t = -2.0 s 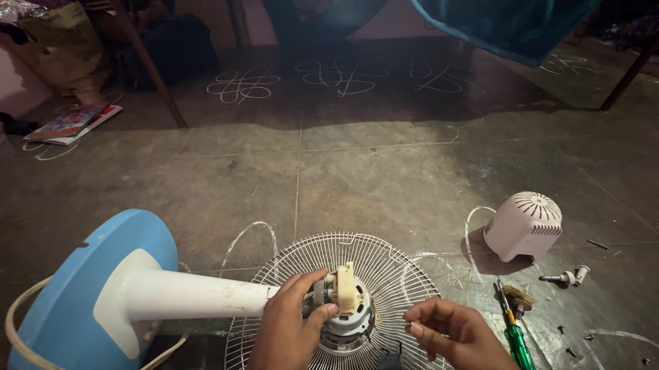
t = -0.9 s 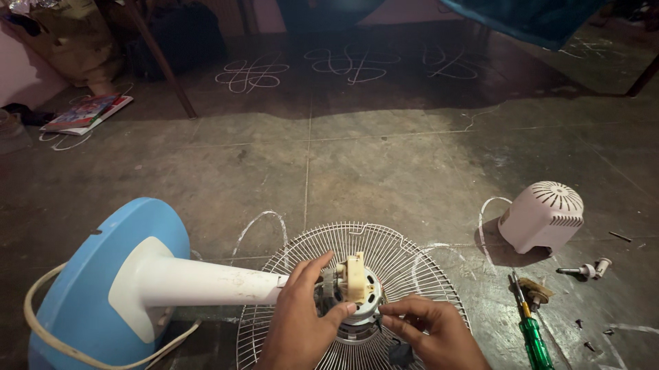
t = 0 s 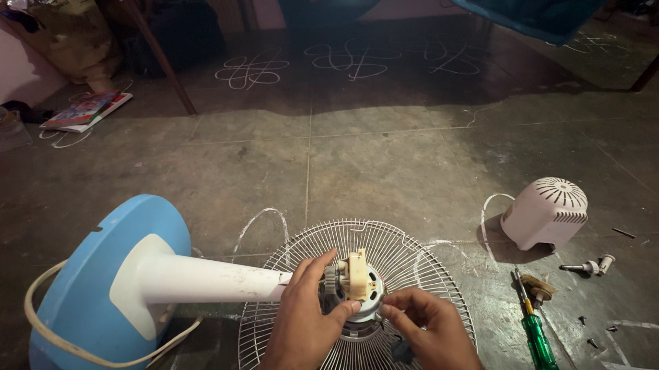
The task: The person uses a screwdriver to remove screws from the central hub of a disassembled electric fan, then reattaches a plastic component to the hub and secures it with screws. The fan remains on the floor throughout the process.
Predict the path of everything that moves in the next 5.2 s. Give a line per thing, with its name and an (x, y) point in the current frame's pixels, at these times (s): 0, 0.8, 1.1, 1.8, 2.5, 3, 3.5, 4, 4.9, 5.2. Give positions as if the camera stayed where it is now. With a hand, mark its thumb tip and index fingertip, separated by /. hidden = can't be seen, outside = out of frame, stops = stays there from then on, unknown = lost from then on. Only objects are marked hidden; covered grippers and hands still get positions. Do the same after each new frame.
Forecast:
small dark screw: (592, 342) (592, 342) (592, 342) (592, 342) (592, 342) (592, 342) (592, 342) (592, 342) (592, 342) (577, 313)
left hand: (361, 304)/(332, 250) (361, 306)/(331, 250) (359, 305)/(332, 247) (301, 288)/(297, 231) (214, 260)/(323, 226) (331, 249)/(394, 210) (483, 229)/(520, 210) (615, 305)/(565, 274) (595, 343)/(574, 327) (577, 335)/(569, 324)
right hand: (388, 313)/(388, 306) (395, 325)/(386, 303) (399, 347)/(376, 312) (524, 292)/(518, 276) outside/(565, 229) outside/(652, 208) outside (642, 278)/(618, 280) outside outside

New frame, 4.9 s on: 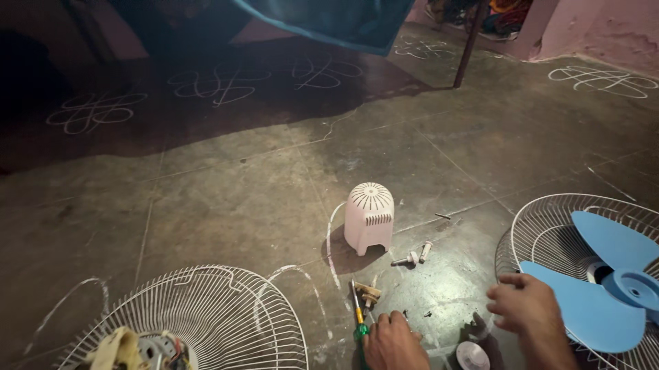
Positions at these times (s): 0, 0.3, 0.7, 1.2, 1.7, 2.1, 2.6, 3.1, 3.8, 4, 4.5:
small dark screw: (405, 313) (403, 311) hidden hidden hidden hidden outside outside outside outside hidden
left hand: (417, 338)/(401, 326) (407, 332)/(400, 324) (389, 336)/(395, 332) (299, 353)/(281, 347) outside outside outside outside outside outside outside
right hand: (491, 290)/(500, 281) (511, 285)/(512, 278) (502, 281)/(505, 276) (296, 331)/(303, 314) outside outside outside outside outside/(174, 367) outside/(132, 368) outside

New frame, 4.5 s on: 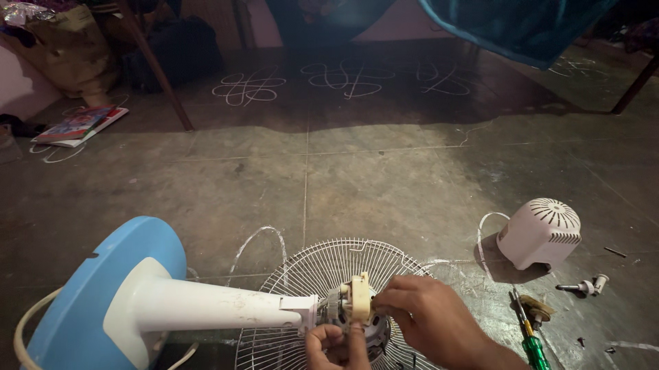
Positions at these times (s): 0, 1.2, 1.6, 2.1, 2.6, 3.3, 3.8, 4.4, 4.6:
green-handled screwdriver: (530, 338) (530, 338) (530, 338) (542, 342) (569, 352) (548, 272) (442, 267) (430, 260) (428, 261)
left hand: (355, 320)/(339, 331) (465, 320)/(491, 320) (472, 297)/(501, 299) (503, 294)/(526, 327) (548, 308)/(513, 310) (448, 340)/(418, 324) (374, 311)/(360, 287) (364, 312)/(356, 292) (364, 310)/(357, 292)
right hand: (390, 313)/(376, 305) (591, 295)/(561, 315) (622, 282)/(560, 309) (537, 332)/(560, 363) (543, 349)/(549, 343) (552, 268)/(531, 253) (445, 273)/(436, 236) (435, 266)/(429, 233) (429, 266)/(424, 234)

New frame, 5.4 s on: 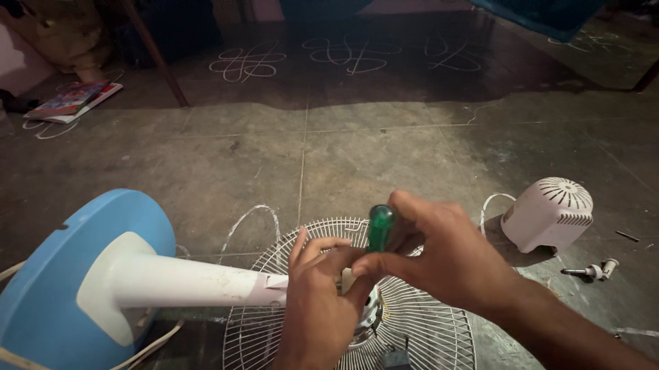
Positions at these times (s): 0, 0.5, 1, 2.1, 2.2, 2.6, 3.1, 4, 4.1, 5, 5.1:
green-handled screwdriver: (378, 238) (370, 250) (366, 247) (365, 252) (365, 251) (371, 251) (365, 240) (377, 247) (386, 242) (386, 201) (399, 199)
left hand: (379, 270)/(371, 253) (372, 275)/(371, 268) (370, 266)/(367, 258) (377, 271)/(373, 257) (395, 262)/(379, 236) (383, 265)/(378, 246) (381, 260)/(379, 240) (356, 297)/(354, 248) (350, 298)/(353, 252) (346, 303)/(350, 246) (350, 302)/(351, 244)
right hand: (365, 264)/(385, 231) (373, 248)/(367, 217) (368, 242)/(335, 203) (373, 246)/(352, 215) (365, 249)/(360, 219) (372, 248)/(346, 219) (353, 252)/(353, 221) (373, 241)/(362, 212) (375, 235)/(368, 201) (380, 161)/(390, 211) (411, 144)/(414, 209)

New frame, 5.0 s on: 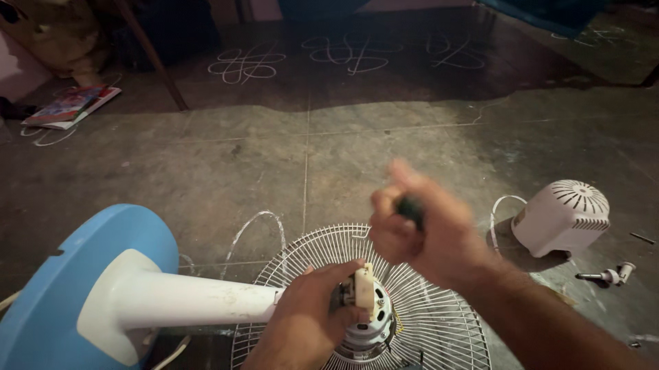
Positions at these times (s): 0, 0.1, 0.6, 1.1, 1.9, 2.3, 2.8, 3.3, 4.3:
green-handled screwdriver: (406, 218) (420, 216) (414, 229) (414, 230) (408, 227) (395, 239) (401, 232) (399, 237) (395, 236)
left hand: (361, 319)/(364, 259) (365, 318)/(365, 256) (370, 322)/(363, 263) (379, 313)/(366, 262) (364, 320)/(362, 264) (371, 316)/(360, 259) stops
right hand: (397, 174)/(409, 226) (430, 156)/(434, 224) (415, 184)/(427, 234) (413, 186)/(425, 234) (409, 183)/(421, 231) (385, 201)/(403, 245) (397, 190)/(414, 234) (385, 195)/(396, 240) (369, 186)/(392, 238)

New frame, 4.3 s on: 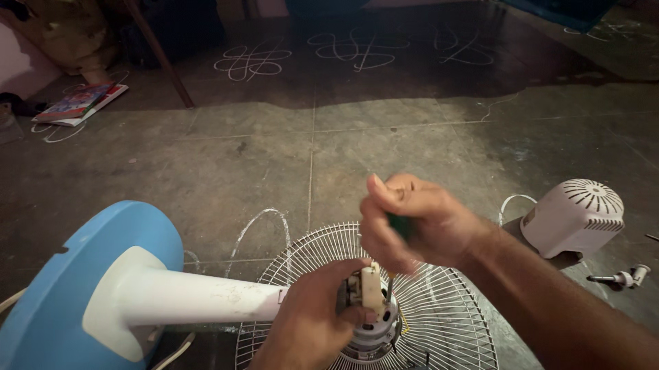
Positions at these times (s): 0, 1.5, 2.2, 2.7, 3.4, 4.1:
green-handled screwdriver: (398, 231) (405, 240) (400, 244) (418, 257) (402, 257) (392, 260)
right hand: (372, 178)/(395, 234) (408, 188)/(414, 218) (418, 174)/(409, 200) (411, 231)/(438, 261) (414, 173)/(423, 219) (405, 221)/(422, 249)

